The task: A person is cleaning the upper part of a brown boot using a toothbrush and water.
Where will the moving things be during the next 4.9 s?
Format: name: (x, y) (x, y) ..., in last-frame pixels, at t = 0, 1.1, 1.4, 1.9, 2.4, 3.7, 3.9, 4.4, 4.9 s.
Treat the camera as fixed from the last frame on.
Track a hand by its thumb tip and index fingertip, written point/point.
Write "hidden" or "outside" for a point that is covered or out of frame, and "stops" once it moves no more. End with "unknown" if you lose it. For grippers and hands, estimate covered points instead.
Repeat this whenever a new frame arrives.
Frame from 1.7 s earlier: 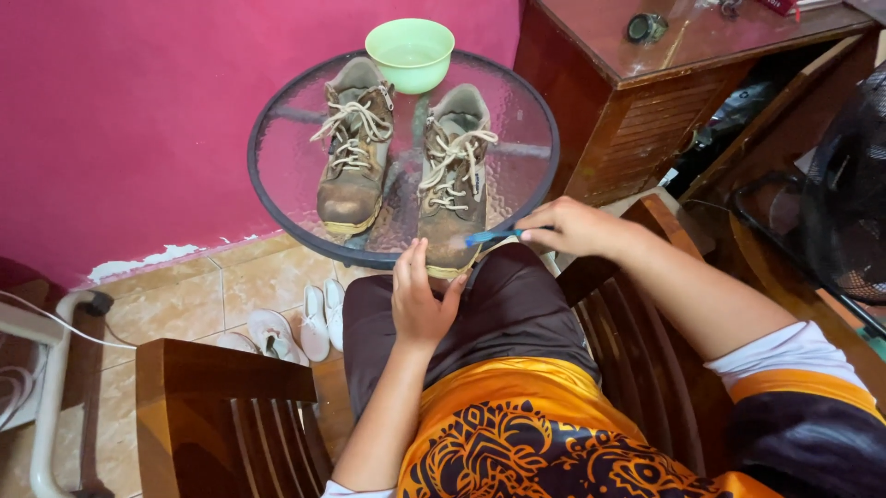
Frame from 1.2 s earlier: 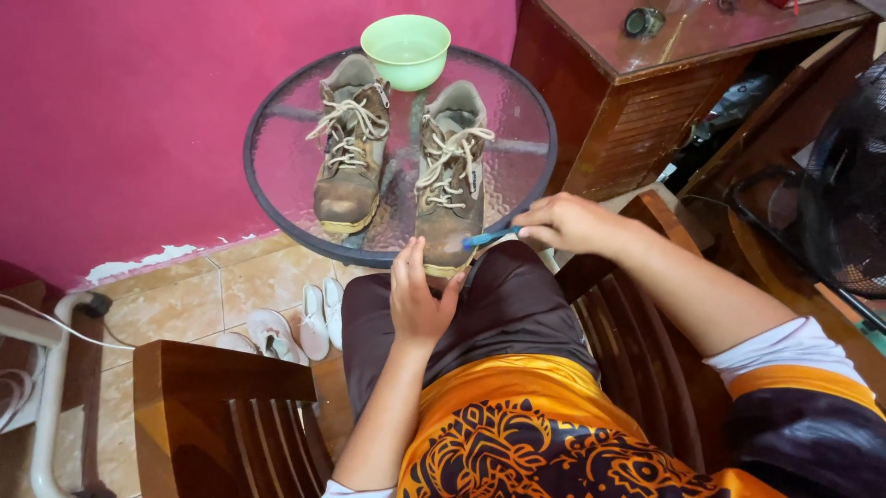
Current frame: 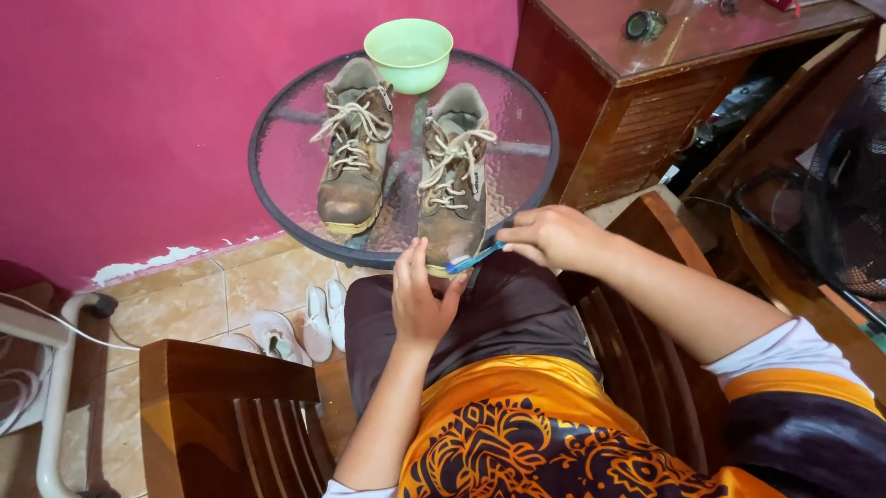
blue toothbrush: (483, 253) (504, 231) (488, 247) (496, 230) (501, 234) (479, 255) (503, 220) stops
right hand: (504, 249)/(494, 240) (524, 228)/(513, 222) (508, 245)/(493, 238) (517, 229)/(502, 221) (518, 230)/(503, 226) (499, 250)/(484, 245) (522, 221)/(511, 217) (522, 224)/(507, 217) (528, 220)/(513, 212)

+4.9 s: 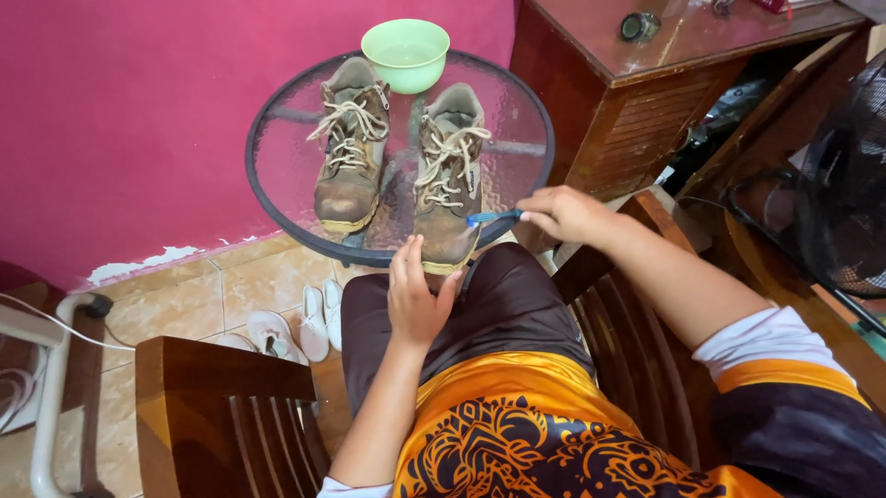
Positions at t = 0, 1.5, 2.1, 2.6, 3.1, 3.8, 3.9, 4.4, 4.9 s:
blue toothbrush: (503, 214) (503, 229) (480, 245) (481, 251) (490, 244) (485, 248) (499, 227) (505, 205) (471, 237)
right hand: (524, 218)/(509, 211) (521, 226)/(506, 221) (508, 243)/(500, 237) (510, 247)/(505, 244) (513, 237)/(505, 236) (507, 238)/(494, 232) (515, 222)/(508, 216) (529, 206)/(521, 196) (497, 237)/(486, 228)

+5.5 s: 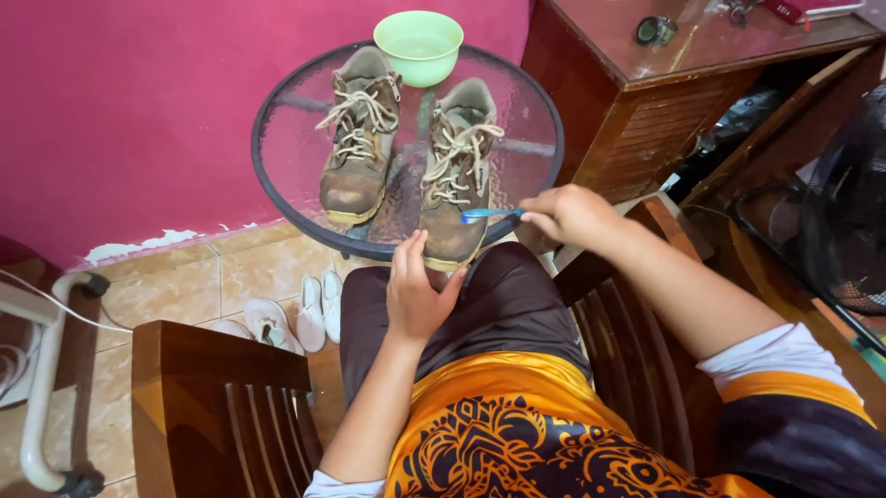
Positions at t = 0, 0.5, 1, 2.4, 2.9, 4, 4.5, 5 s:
blue toothbrush: (500, 212) (474, 228) (470, 241) (489, 219) (498, 218) (486, 232) (489, 226) (492, 237)
right hand: (523, 218)/(516, 210) (499, 235)/(488, 228) (496, 239)/(485, 230) (512, 224)/(503, 216) (519, 227)/(510, 224) (511, 235)/(497, 229) (511, 223)/(501, 220) (520, 231)/(510, 223)

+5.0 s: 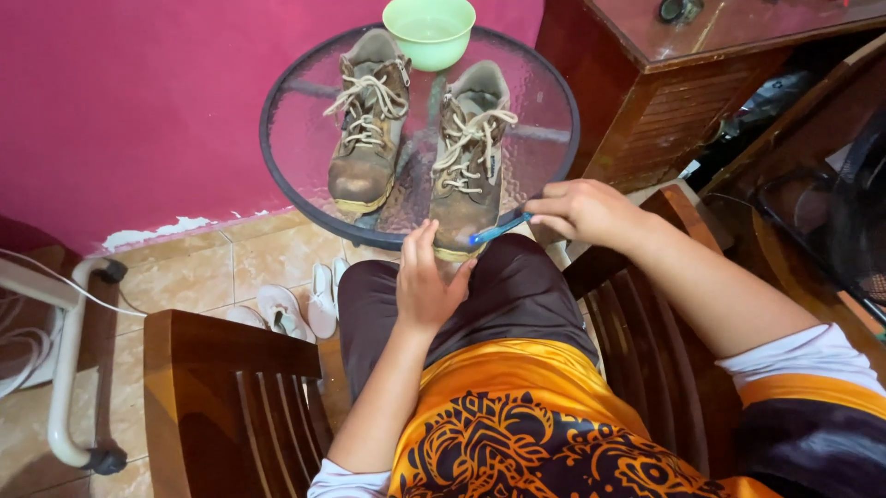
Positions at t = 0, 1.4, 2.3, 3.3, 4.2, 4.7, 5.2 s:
blue toothbrush: (504, 227) (501, 238) (494, 245) (503, 240) (494, 242) (498, 238) (510, 226)
right hand: (532, 221)/(523, 212) (529, 240)/(526, 231) (521, 245)/(518, 239) (527, 237)/(511, 233) (517, 233)/(506, 225) (519, 229)/(509, 220) (530, 215)/(527, 205)

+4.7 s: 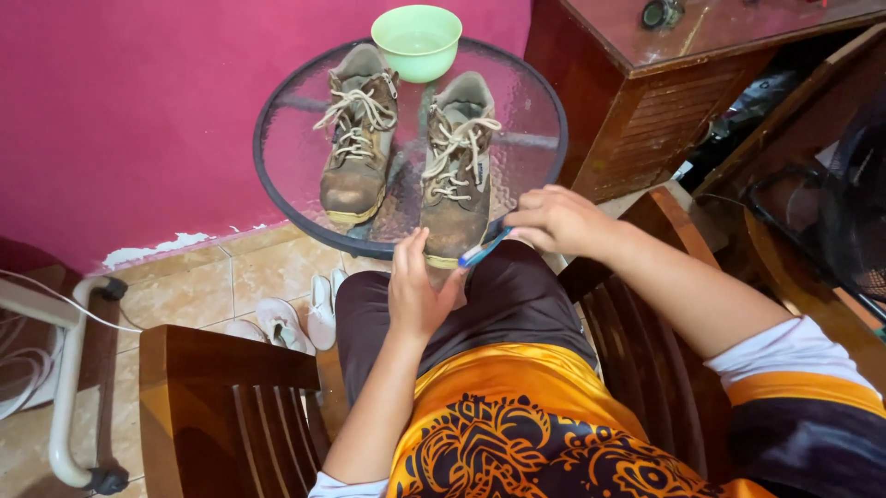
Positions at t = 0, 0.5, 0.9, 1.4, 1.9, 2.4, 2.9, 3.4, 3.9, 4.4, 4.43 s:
blue toothbrush: (490, 245) (502, 233) (505, 217) (488, 228) (479, 243) (488, 214) (484, 223) (479, 234) (480, 248) (488, 209) (489, 207)
right hand: (510, 236)/(500, 227) (521, 221)/(518, 212) (524, 213)/(517, 206) (509, 226)/(501, 218) (502, 236)/(494, 230) (513, 216)/(511, 212) (507, 227)/(499, 220) (506, 233)/(498, 226) (506, 244)/(496, 236) (510, 215)/(503, 205) (509, 216)/(502, 206)

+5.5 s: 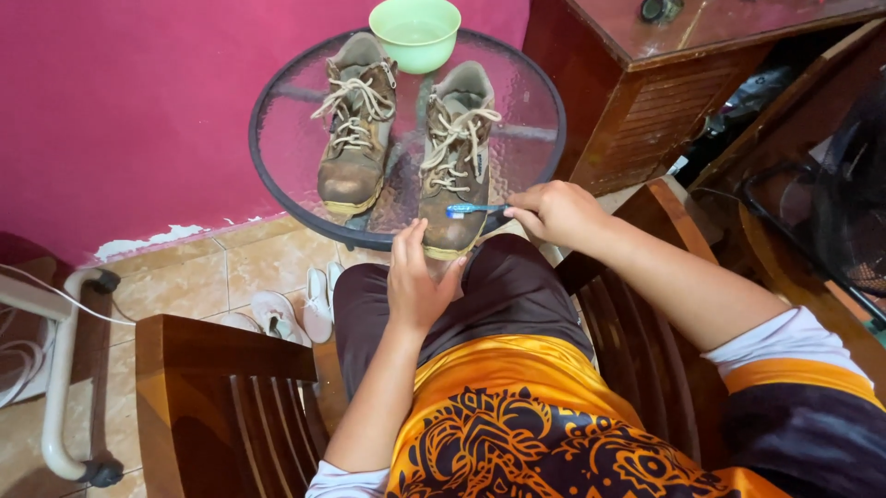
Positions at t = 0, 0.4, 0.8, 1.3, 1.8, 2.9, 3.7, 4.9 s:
blue toothbrush: (486, 208) (471, 243) (474, 228) (470, 242) (489, 199) (477, 233) (473, 238) (489, 201)
right hand: (510, 214)/(503, 205) (499, 242)/(495, 229) (501, 229)/(500, 224) (499, 242)/(498, 237) (511, 206)/(510, 198) (503, 233)/(498, 222) (498, 238)/(492, 234) (510, 209)/(506, 202)

